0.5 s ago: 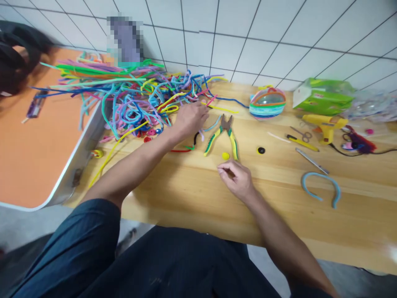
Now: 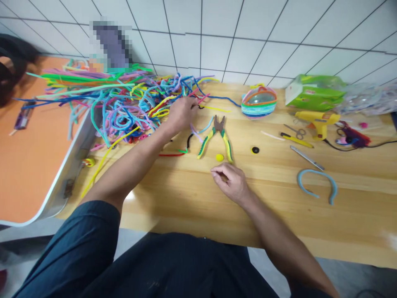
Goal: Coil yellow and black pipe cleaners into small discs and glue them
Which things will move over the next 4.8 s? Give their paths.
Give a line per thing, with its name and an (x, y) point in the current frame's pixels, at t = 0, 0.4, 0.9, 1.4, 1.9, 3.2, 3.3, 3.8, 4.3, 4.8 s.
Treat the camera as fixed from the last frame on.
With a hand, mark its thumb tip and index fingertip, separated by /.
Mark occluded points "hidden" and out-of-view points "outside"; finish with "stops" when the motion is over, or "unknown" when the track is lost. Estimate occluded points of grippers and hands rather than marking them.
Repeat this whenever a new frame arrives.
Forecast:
short black pipe cleaner: (201, 107) (216, 165) (210, 167) (208, 169) (202, 167) (204, 170) (203, 171) (206, 164) (202, 163) (199, 167)
left hand: (197, 107)/(198, 110) (213, 169)/(206, 171) (208, 164)/(202, 165) (205, 169)/(202, 169) (200, 158)/(195, 160) (204, 168)/(202, 166) (203, 169)/(202, 169) (202, 157)/(197, 157) (201, 157)/(201, 157) (202, 160)/(203, 156)
right hand: (214, 172)/(211, 175) (219, 174)/(220, 156) (219, 168)/(212, 168) (216, 170)/(212, 172) (210, 175)/(209, 180) (210, 174)/(209, 179) (209, 175)/(208, 181) (215, 171)/(212, 178) (209, 172)/(207, 178) (205, 175)/(204, 182)

